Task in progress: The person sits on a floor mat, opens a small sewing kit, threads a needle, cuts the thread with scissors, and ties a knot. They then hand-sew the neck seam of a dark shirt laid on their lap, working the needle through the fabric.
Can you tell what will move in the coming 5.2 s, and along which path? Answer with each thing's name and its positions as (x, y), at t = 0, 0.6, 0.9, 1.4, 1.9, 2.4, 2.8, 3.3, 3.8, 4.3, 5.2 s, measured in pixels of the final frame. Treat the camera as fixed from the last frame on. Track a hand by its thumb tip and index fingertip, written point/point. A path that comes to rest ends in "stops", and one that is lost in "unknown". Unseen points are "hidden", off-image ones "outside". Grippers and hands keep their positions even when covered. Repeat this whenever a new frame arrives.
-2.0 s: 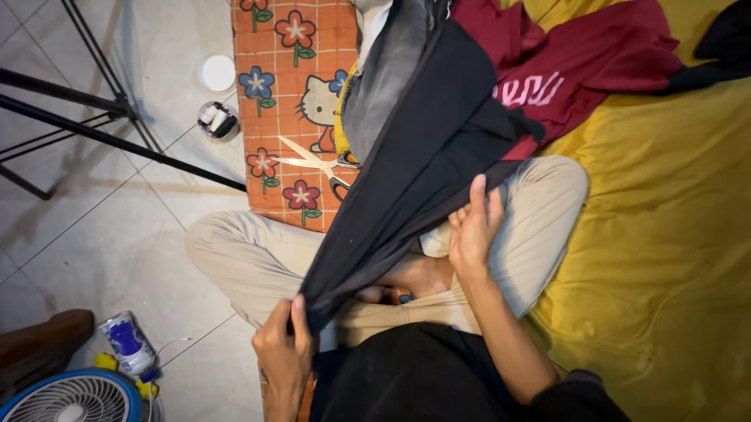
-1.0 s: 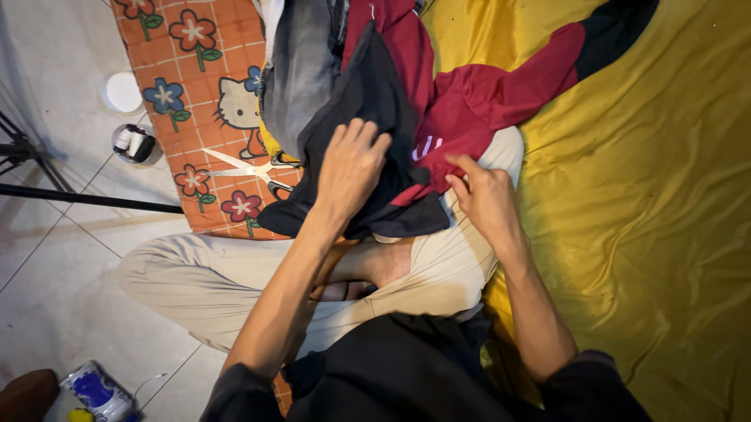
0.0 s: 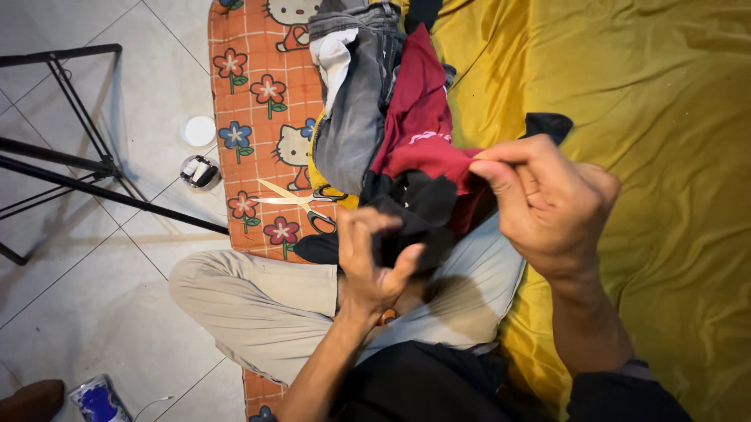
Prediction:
red and black long-sleeved shirt: (417, 170) (356, 173) (357, 148) (419, 162) (428, 216) (467, 212) (434, 199) (378, 209) (375, 190) (459, 75) (519, 93)
needle with dark thread: hidden (551, 143) (588, 166) (573, 174) (556, 182) stops
left hand: (422, 239)/(394, 218) (240, 154)/(248, 141) (270, 150)/(271, 164) (433, 167)/(424, 172) (500, 323)/(505, 310) (479, 369)/(469, 316) (414, 286)/(419, 286) (296, 198)/(314, 182) (260, 208)/(256, 208) (400, 222)/(334, 116) (414, 161)/(395, 132)
right hand: (473, 151)/(493, 158) (565, 133)/(565, 113) (593, 177)/(591, 163) (544, 172)/(555, 151) (428, 238)/(411, 235) (486, 147)/(467, 135) (425, 195)/(403, 191) (422, 236)/(413, 213) (465, 214)/(432, 174) outside outside

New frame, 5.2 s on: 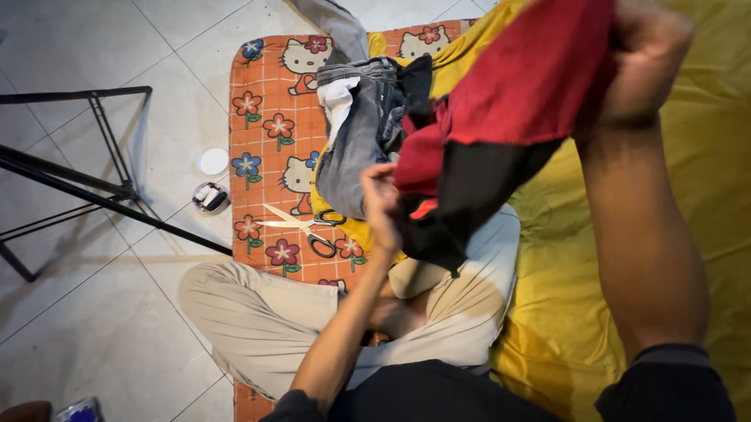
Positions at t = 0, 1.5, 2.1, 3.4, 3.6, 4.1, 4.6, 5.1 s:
red and black long-sleeved shirt: (493, 129) (387, 203) (387, 225) (371, 241) (370, 251) (368, 246) stops
left hand: (407, 187)/(390, 163) (334, 182)/(324, 186) (374, 287)/(364, 271) (309, 328)/(295, 283) (397, 285)/(387, 271) (406, 271)/(399, 266) (407, 271)/(406, 267) (401, 274)/(396, 269)
right hand: (593, 11)/(584, 48) (416, 246)/(425, 243) (398, 268)/(396, 265) (458, 278)/(447, 265) (438, 287)/(434, 270) (433, 275)/(428, 268) (426, 276)/(430, 268) (422, 281)/(432, 267)

